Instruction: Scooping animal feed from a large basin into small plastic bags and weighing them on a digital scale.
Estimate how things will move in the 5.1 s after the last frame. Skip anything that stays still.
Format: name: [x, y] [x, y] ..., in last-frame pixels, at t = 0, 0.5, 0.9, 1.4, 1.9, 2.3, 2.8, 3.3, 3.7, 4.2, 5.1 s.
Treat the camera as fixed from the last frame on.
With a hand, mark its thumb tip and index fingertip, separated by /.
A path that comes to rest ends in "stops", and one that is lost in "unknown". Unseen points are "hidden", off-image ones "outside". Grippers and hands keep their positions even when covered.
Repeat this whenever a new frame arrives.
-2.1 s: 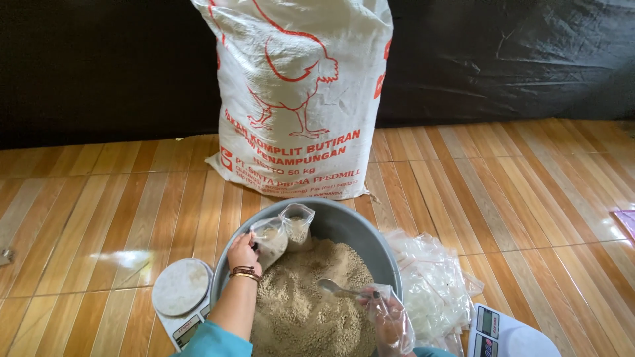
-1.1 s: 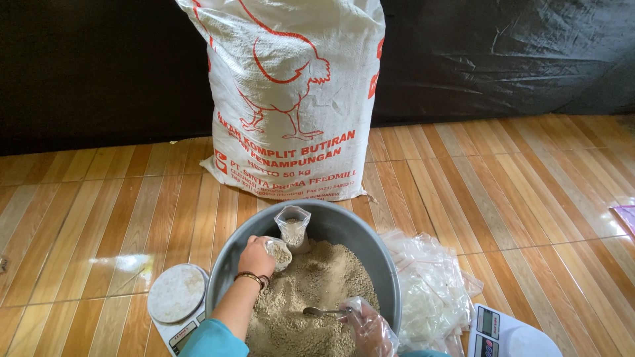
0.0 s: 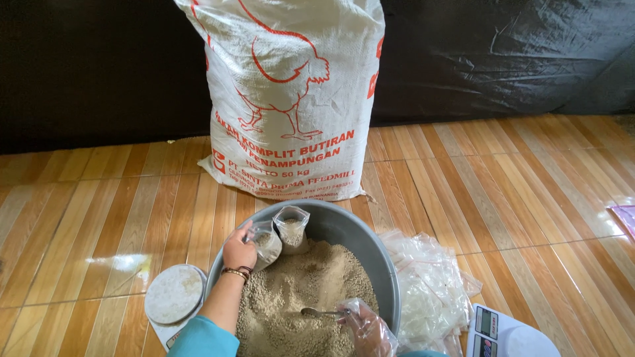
metal spoon: [323, 312] [323, 315] [322, 316] [312, 314] [298, 286] [299, 280] [295, 276] [282, 224] [300, 243] [311, 285] [326, 349]
left hand: [246, 245]/[252, 228] [247, 236]/[235, 217] [254, 252]/[238, 242] [199, 331]/[194, 315] outside/[173, 343] outside/[173, 338] outside/[175, 337] outside/[179, 336] outside/[180, 334] outside/[177, 333] [157, 354]/[173, 334]
right hand: [345, 311]/[337, 313] [344, 311]/[336, 314] [345, 311]/[337, 312] [332, 309]/[325, 310] [322, 271]/[315, 276] [320, 263]/[318, 261] [328, 256]/[326, 257] [321, 212]/[317, 212] [335, 246]/[326, 241] [355, 351]/[359, 350] [420, 296]/[418, 291]

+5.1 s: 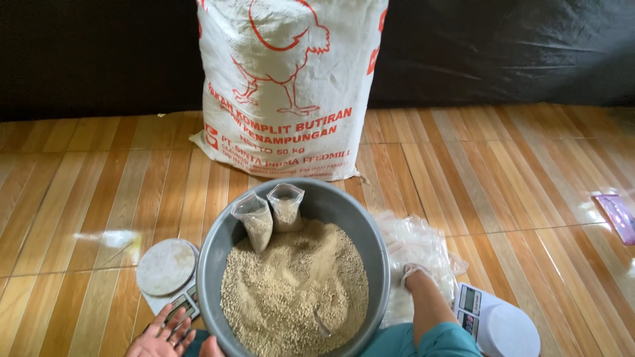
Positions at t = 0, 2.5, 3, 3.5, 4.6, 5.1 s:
flat clear plastic bag: hidden [288, 281] [279, 299] [281, 307] [266, 313] [276, 317]
left hand: [155, 325]/[171, 305] [244, 312]/[247, 299] [271, 336]/[266, 317] [283, 343]/[286, 330] [284, 348]/[289, 338] [283, 343]/[284, 337]
right hand: [413, 282]/[411, 276] [437, 257]/[440, 256] [322, 344]/[322, 331] [295, 348]/[291, 342] [299, 341]/[293, 336] [299, 343]/[296, 335]

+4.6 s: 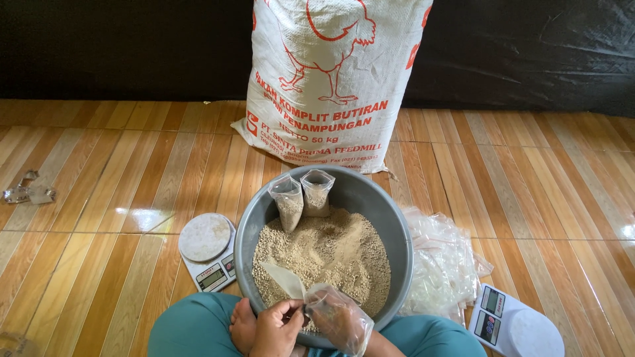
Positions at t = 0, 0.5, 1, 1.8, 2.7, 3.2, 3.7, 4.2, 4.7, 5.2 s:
metal spoon: [352, 292] [352, 292] [352, 292] [352, 292] hidden hidden [366, 239] [365, 234] [366, 251] [361, 257]
flat clear plastic bag: [288, 283] [296, 287] [293, 276] [270, 268] [265, 262] [265, 261] [266, 258] [266, 258] [269, 265] [285, 267]
left hand: [302, 316]/[307, 309] [301, 312]/[302, 307] [306, 313]/[300, 291] [251, 291]/[262, 262] [257, 286]/[268, 257] [257, 284]/[266, 256] [257, 284]/[266, 255] [259, 284]/[270, 257] [271, 281]/[270, 273] [289, 259]/[291, 253]
right hand: [317, 310]/[311, 305] [317, 311]/[314, 304] [315, 317]/[311, 309] [381, 269]/[379, 263] [347, 319]/[338, 305] [312, 320]/[312, 318] [362, 240]/[380, 231] [370, 232]/[366, 232] [366, 240]/[363, 242] [372, 243]/[366, 244]

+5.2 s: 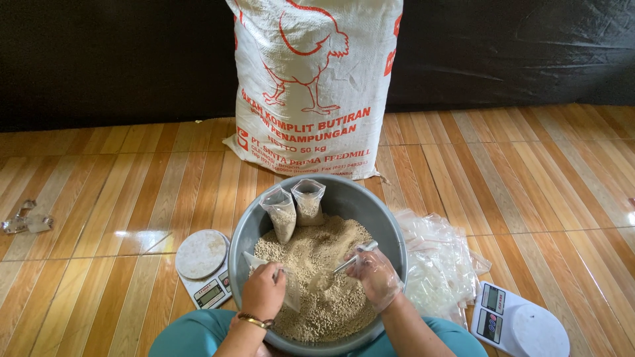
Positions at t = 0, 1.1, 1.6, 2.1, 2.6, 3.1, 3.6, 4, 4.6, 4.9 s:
metal spoon: [345, 265] [362, 242] [350, 260] [357, 266] [349, 272] [321, 282] [314, 280] [361, 254] [352, 267] [353, 272]
flat clear plastic bag: [278, 281] [275, 288] [276, 284] [276, 285] [279, 284] [280, 283] [278, 282] [278, 281] [277, 286] [262, 272]
left hand: [281, 273]/[283, 266] [262, 292]/[262, 296] [263, 295]/[261, 292] [265, 295]/[262, 292] [271, 295]/[268, 297] [281, 298]/[277, 300] [271, 296]/[269, 297] [268, 298]/[266, 294] [267, 299]/[277, 290] [245, 278]/[249, 249]
right hand: [362, 249]/[356, 250] [369, 242]/[367, 237] [353, 251]/[350, 257] [358, 249]/[355, 253] [362, 251]/[358, 255] [343, 266]/[337, 266] [339, 270]/[333, 272] [363, 249]/[363, 250] [356, 255]/[352, 256] [357, 255]/[354, 254]

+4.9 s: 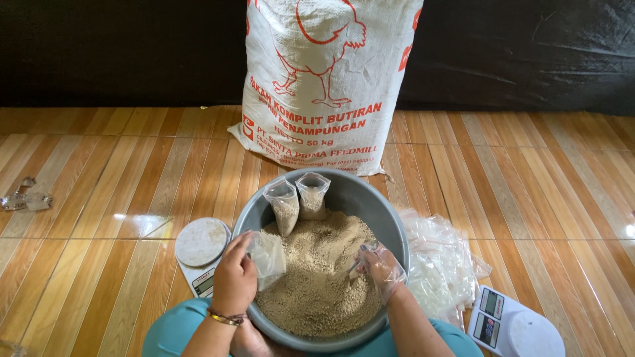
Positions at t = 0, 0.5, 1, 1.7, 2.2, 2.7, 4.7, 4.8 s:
metal spoon: [356, 265] [353, 259] [339, 263] [358, 234] [352, 258] [354, 261] [379, 244] [378, 248]
flat clear plastic bag: [267, 258] [282, 270] [287, 265] [279, 264] [278, 263] [280, 265] [271, 255] [271, 254]
left hand: [250, 262]/[256, 234] [277, 285]/[281, 261] [289, 285]/[283, 272] [269, 286]/[259, 280] [265, 285]/[266, 274] [267, 289]/[274, 282] [267, 281]/[259, 252] [265, 280]/[260, 250]
right hand: [361, 249]/[359, 247] [373, 241]/[372, 243] [367, 247]/[362, 250] [375, 234]/[369, 235] [353, 248]/[351, 250] [365, 243]/[362, 247] [390, 248]/[384, 233] [380, 251]/[381, 240]

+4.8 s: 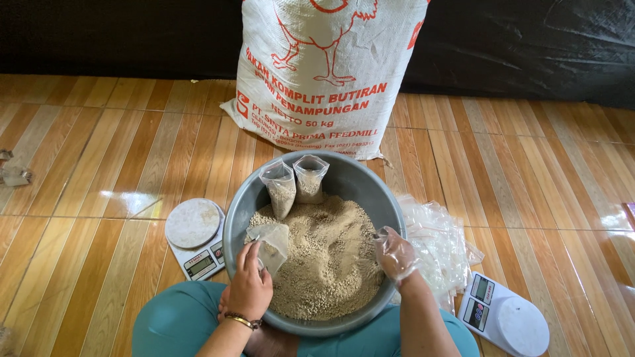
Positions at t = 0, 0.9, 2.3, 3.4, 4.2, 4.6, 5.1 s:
metal spoon: [378, 241] [384, 249] [303, 258] [386, 243] [378, 252] [349, 261] [316, 259]
flat clear plastic bag: [270, 245] [270, 258] [276, 261] [280, 245] [274, 260] stops
left hand: [263, 271]/[258, 241] [262, 277]/[253, 250] [269, 282]/[266, 255] [275, 276]/[278, 266] [274, 289]/[275, 282] [282, 294]/[286, 287] [286, 304]/[293, 291]
right hand: [380, 244]/[381, 233] [382, 239]/[381, 246] [327, 267]/[320, 260] [388, 243]/[389, 244] [393, 236]/[388, 237] [380, 237]/[375, 239] [353, 248]/[344, 250]

